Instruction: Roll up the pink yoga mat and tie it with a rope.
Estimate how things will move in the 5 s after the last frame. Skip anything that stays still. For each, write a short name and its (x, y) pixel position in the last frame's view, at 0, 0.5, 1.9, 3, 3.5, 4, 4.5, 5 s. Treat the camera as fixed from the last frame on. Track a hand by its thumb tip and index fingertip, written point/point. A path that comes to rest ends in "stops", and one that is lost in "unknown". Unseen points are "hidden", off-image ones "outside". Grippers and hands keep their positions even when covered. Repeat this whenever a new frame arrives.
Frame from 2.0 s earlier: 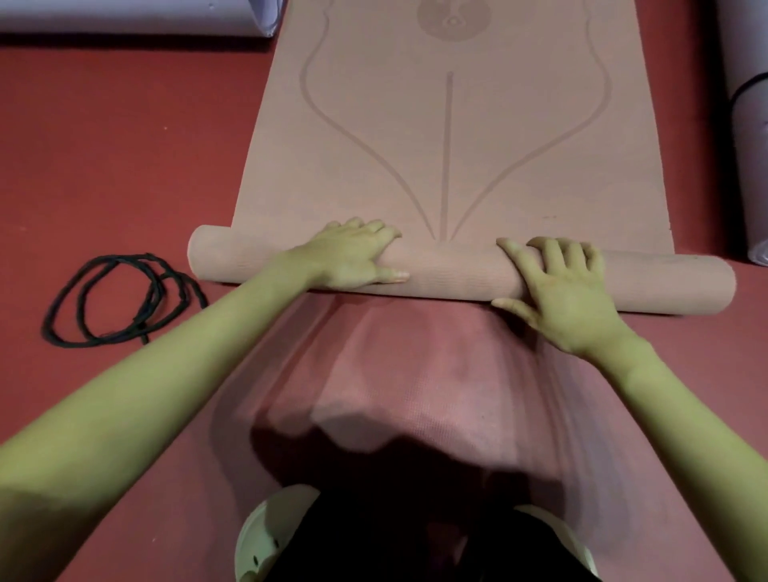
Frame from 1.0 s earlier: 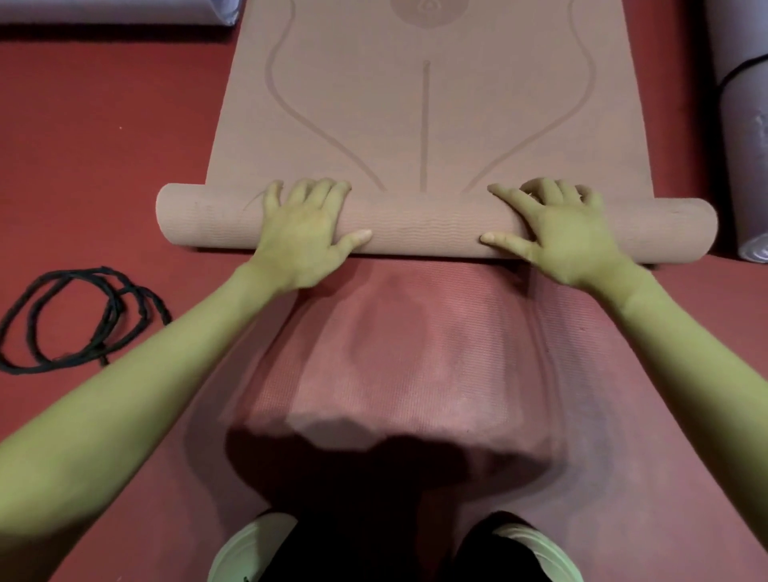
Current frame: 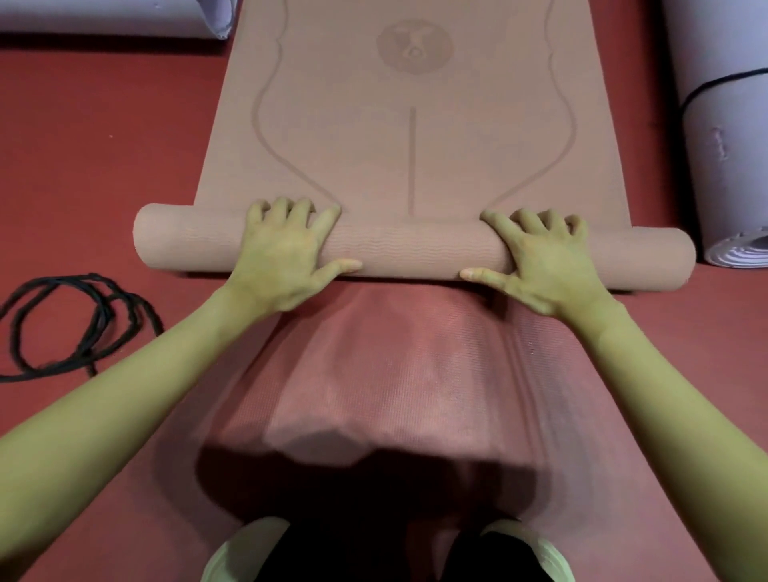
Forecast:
pink yoga mat: (414, 246) (418, 298) (422, 233) (421, 306) (424, 298) (423, 272) (426, 251) (424, 285)
left hand: (356, 259)/(324, 213) (361, 323)/(329, 266) (370, 261)/(360, 199) (363, 343)/(358, 265) (363, 332)/(375, 253) (363, 309)/(375, 228) (364, 296)/(380, 206) (354, 330)/(371, 245)
right hand: (462, 273)/(486, 221) (471, 319)/(484, 272) (464, 254)/(485, 190) (484, 356)/(484, 272) (472, 344)/(473, 253) (469, 305)/(465, 229) (467, 291)/(477, 207) (469, 331)/(474, 250)

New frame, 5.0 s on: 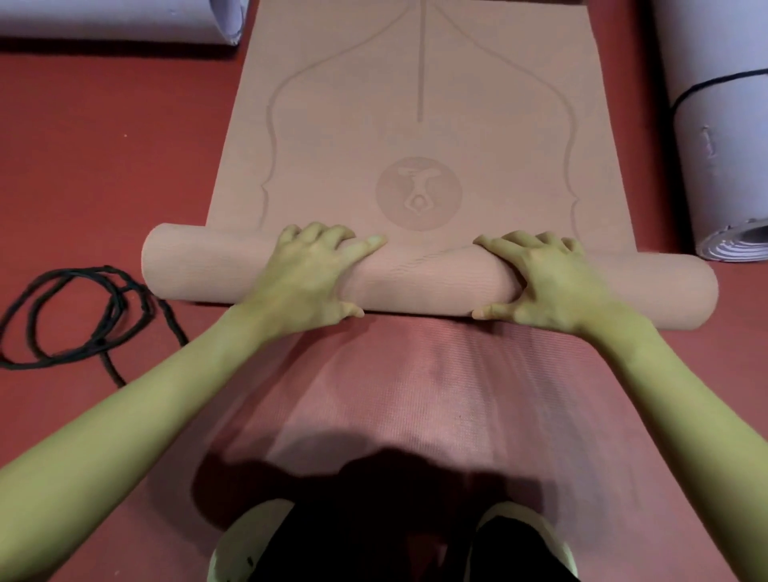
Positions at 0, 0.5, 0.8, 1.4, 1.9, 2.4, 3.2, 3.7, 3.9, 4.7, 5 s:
pink yoga mat: (427, 275) (430, 308) (435, 287) (440, 252) (434, 229) (439, 278) (440, 289) (436, 259) (439, 247) (439, 202) (439, 206)
left hand: (359, 318)/(376, 236) (376, 338)/(373, 265) (378, 287)/(378, 229) (390, 241)/(383, 197) (384, 253)/(366, 180) (386, 300)/(363, 233) (393, 308)/(385, 244) (380, 244)/(366, 216) (383, 223)/(372, 193) (393, 230)/(366, 155) (394, 229)/(366, 164)
right hand: (470, 318)/(475, 242) (480, 336)/(464, 286) (476, 319)/(488, 255) (477, 271)/(482, 218) (466, 271)/(475, 189) (474, 319)/(478, 245) (467, 328)/(483, 248) (470, 276)/(487, 220) (469, 268)/(487, 216) (456, 240)/(487, 158) (456, 245)/(489, 177)

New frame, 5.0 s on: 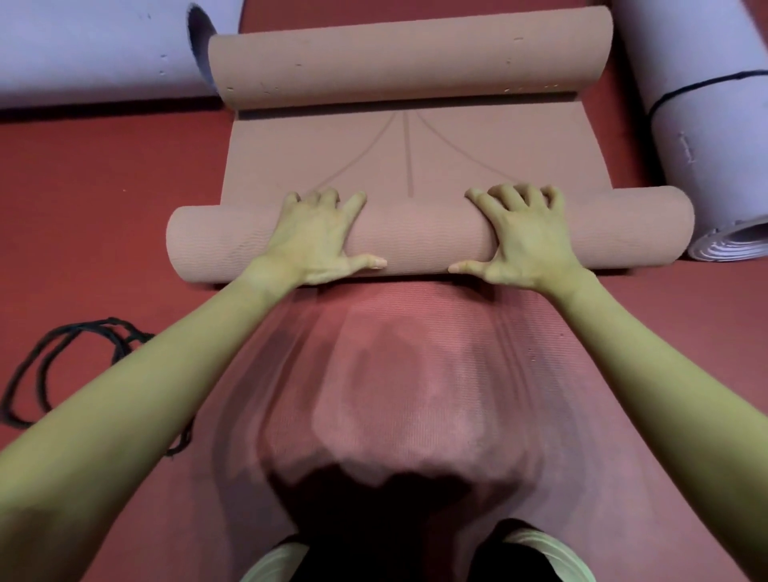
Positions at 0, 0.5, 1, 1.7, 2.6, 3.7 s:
pink yoga mat: (427, 234) (443, 313) (442, 274) (435, 239) (438, 300) (439, 277)
left hand: (386, 260)/(354, 200) (389, 344)/(352, 275) (386, 272)/(357, 228) (384, 241)/(357, 193) (390, 337)/(354, 265) (393, 260)/(377, 230)
right hand: (447, 271)/(474, 201) (463, 357)/(485, 277) (469, 280)/(486, 238) (453, 257)/(478, 196) (465, 353)/(481, 265) (481, 250)/(478, 238)

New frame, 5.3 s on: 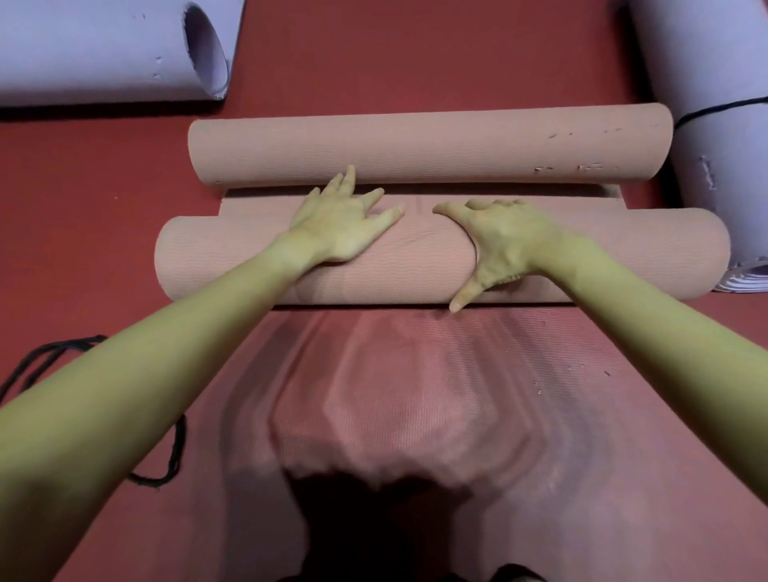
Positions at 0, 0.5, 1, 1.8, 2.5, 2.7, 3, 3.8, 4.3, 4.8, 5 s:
pink yoga mat: (437, 252) (437, 335) (441, 350) (427, 291) (425, 284) (431, 325) (434, 382) (436, 315) (432, 289) (429, 316) (427, 352)

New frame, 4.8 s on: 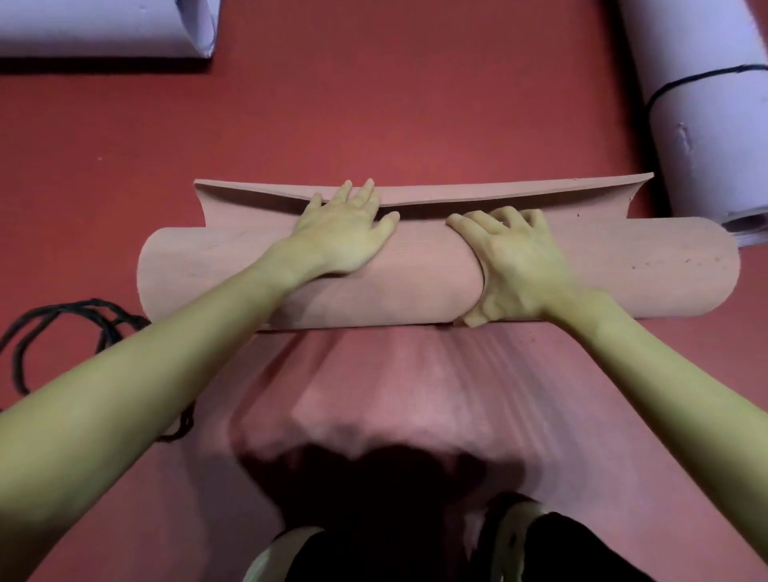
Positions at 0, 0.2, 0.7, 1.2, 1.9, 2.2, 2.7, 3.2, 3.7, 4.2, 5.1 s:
pink yoga mat: (434, 270) (435, 303) (438, 281) (435, 267) (437, 266) (431, 270) (445, 270) (433, 279) (442, 166) hidden hidden
black rope loop: (180, 422) (180, 422) (180, 422) (180, 422) (180, 422) (180, 422) (180, 422) (100, 399) outside hidden hidden
left hand: (392, 215)/(375, 189) (377, 243)/(372, 215) (368, 212)/(381, 196) (368, 186)/(373, 198) (351, 249)/(336, 222) (298, 281)/(293, 224) (84, 287)/(79, 293) (179, 382)/(163, 392) (53, 113)/(55, 86) unknown
right hand: (462, 333)/(453, 223) (458, 362)/(441, 250) (453, 314)/(472, 217) (463, 234)/(481, 190) (462, 222)/(491, 229) (426, 234)/(445, 224) (308, 337)/(314, 222) (289, 349)/(267, 222) (296, 205)/outside unknown

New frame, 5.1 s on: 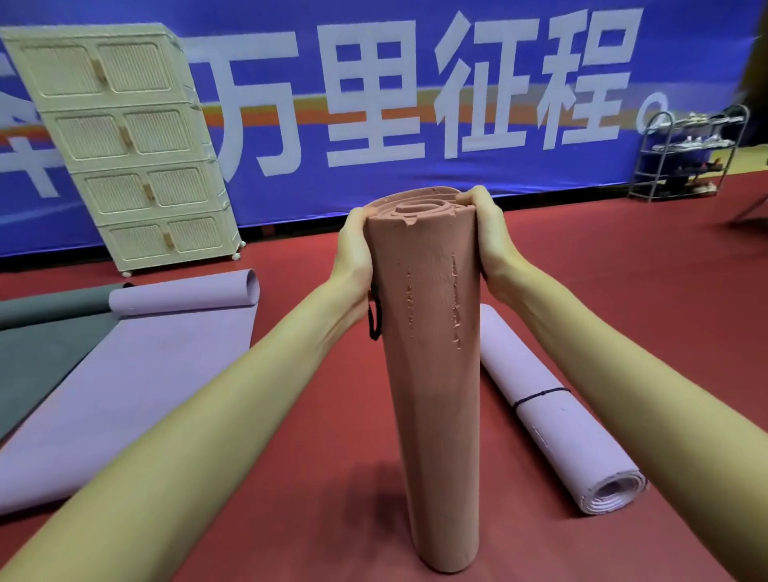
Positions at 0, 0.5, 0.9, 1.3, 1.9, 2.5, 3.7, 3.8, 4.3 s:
black rope loop: (376, 310) (330, 255) (404, 162) (407, 176) (393, 186) (392, 219) (398, 266) (401, 281) (417, 368)
left hand: (377, 213)/(415, 225) (344, 171)/(343, 201) (379, 160)/(386, 180) (396, 162)/(386, 190) (401, 237)/(343, 201) (383, 231)/(329, 235) (346, 272)/(359, 272) (347, 296)/(354, 297) (367, 381)/(373, 389)
right hand: (458, 195)/(428, 217) (439, 197)/(414, 222) (457, 189)/(425, 207) (454, 183)/(436, 205) (445, 178)/(453, 206) (444, 243)/(455, 229) (448, 247)/(462, 255) (453, 267)/(462, 276) (461, 352)/(469, 358)

